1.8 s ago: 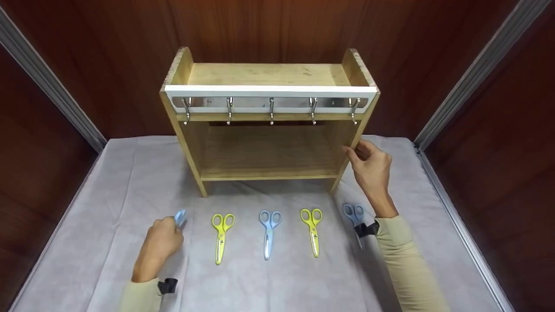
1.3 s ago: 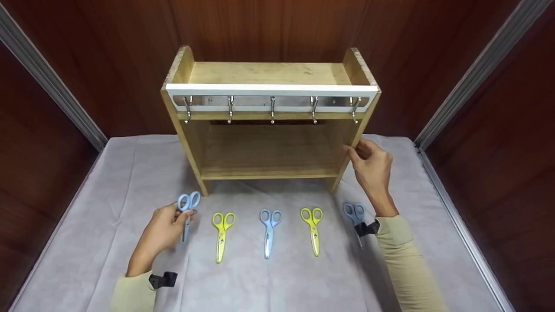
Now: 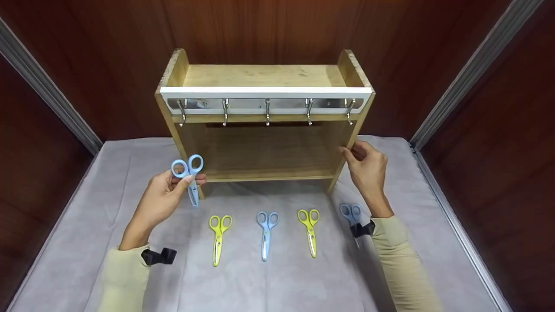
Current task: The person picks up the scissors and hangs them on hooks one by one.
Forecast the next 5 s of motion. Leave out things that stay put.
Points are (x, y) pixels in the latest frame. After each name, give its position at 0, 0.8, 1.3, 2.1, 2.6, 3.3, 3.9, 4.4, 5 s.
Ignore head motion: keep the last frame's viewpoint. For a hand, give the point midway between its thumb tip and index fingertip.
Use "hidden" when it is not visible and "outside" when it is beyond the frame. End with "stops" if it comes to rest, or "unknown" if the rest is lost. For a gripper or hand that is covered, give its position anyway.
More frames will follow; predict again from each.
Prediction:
light blue scissors: (190, 179) (182, 151) (181, 147) (184, 145) (186, 140) stops
left hand: (202, 171) (194, 145) (193, 138) (193, 139) (192, 157) (210, 191) (221, 215) (223, 221) (225, 223)

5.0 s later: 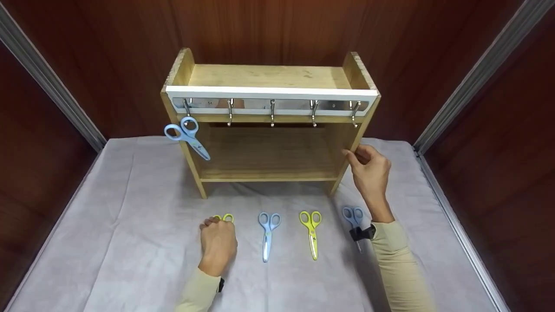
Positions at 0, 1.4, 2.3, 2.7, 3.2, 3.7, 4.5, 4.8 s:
yellow scissors: (222, 233) (224, 219) (228, 187) (228, 171) (224, 152) (224, 144) (227, 143) (230, 139)
left hand: (227, 223) (233, 217) (239, 178) (240, 162) (237, 143) (234, 132) (236, 137) (235, 146)

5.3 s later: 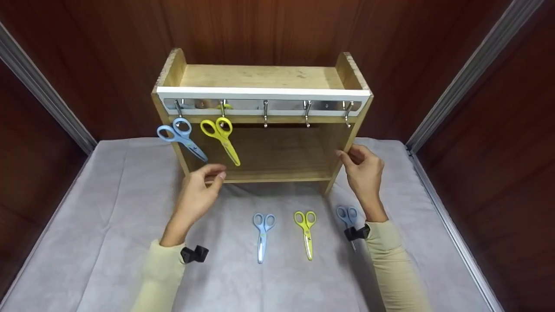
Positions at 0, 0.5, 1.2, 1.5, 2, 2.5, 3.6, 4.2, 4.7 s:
light blue scissors: (263, 234) (263, 234) (263, 234) (263, 234) (264, 233) (263, 231) (254, 209) (256, 190) (257, 178)
left hand: (230, 168) (242, 191) (256, 210) (261, 218) (263, 217) (263, 217) (262, 205) (267, 185) (269, 175)

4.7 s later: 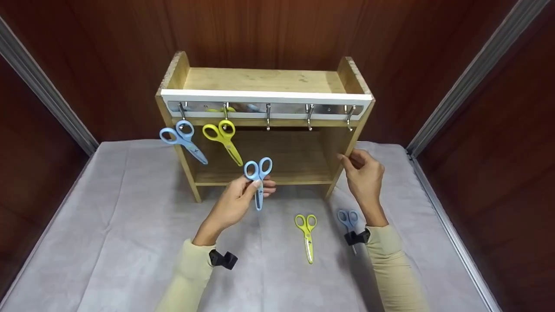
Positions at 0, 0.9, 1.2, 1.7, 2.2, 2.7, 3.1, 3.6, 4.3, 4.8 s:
light blue scissors: (258, 181) (264, 155) (260, 147) (260, 147) (265, 143) stops
left hand: (271, 177) (277, 151) (272, 144) (272, 141) (263, 151) (240, 163) (201, 159) (178, 154) (182, 150) (187, 149)
right hand: (346, 151) (345, 151) (346, 151) (346, 151) (345, 153) (353, 158) (350, 174) (334, 196) (320, 216) (311, 227)

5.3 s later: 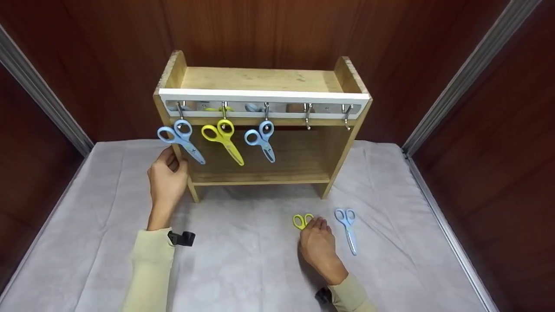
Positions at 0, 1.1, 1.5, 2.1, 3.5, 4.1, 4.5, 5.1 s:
yellow scissors: (305, 233) (315, 223) (314, 209) (306, 194) (303, 146) (301, 144) stops
right hand: (314, 222) (317, 225) (312, 206) (303, 190) (301, 142) (301, 139) (308, 142) (327, 161)

